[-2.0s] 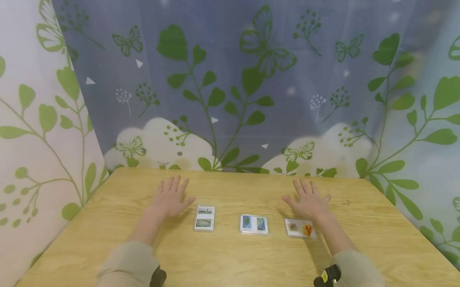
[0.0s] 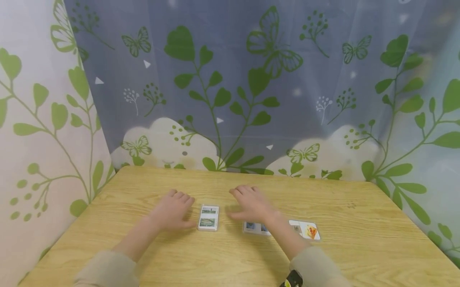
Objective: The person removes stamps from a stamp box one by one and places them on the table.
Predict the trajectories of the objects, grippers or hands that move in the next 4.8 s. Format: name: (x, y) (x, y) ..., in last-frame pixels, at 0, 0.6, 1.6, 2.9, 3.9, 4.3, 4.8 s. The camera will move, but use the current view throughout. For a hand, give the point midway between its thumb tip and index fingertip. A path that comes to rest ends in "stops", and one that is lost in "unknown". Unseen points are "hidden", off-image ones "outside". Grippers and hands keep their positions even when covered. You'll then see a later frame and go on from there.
left hand: (198, 208) (203, 209) (205, 213) (205, 213) unknown
right hand: (230, 200) (217, 207) (209, 213) stops

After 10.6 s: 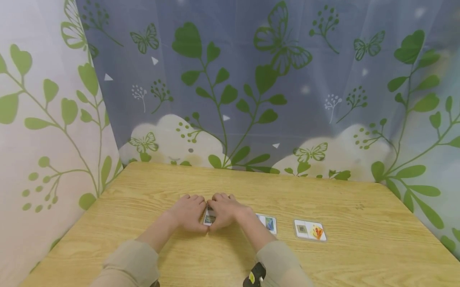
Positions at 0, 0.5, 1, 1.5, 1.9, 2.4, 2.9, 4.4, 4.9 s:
clear plastic box lid: (212, 214) (212, 214) (212, 213) (212, 214) (213, 214) (213, 213) (213, 213) (229, 205) (240, 201)
right hand: (209, 211) (208, 211) (209, 210) (210, 210) (211, 211) (211, 209) (211, 209) (227, 200) (237, 198)

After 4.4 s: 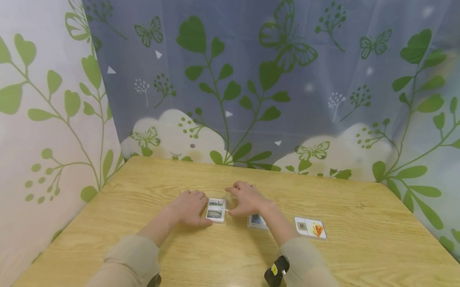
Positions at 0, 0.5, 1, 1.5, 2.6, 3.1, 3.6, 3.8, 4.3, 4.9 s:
clear plastic box lid: (230, 202) (241, 198) (245, 196) (248, 194) hidden hidden hidden hidden hidden (252, 191)
right hand: (228, 197) (238, 194) (243, 191) (242, 192) (240, 189) (230, 188) (226, 187) (225, 188) (226, 192) (226, 198)

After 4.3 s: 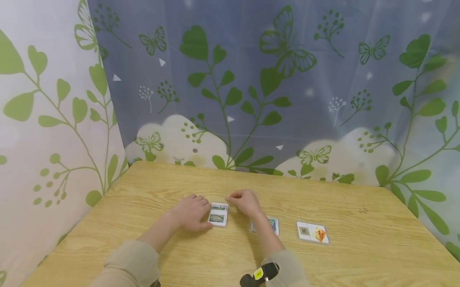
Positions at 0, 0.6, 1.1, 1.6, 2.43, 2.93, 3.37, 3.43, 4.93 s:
white stamp with green landscape: (219, 207) (219, 207) (219, 207) (219, 207) (219, 205) (220, 205) (222, 202) (222, 202) (228, 199)

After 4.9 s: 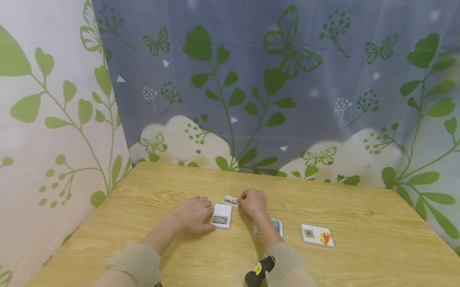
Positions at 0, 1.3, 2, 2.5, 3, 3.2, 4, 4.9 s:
right hand: (238, 198) (238, 194) (232, 199) (230, 210) (230, 214) stops

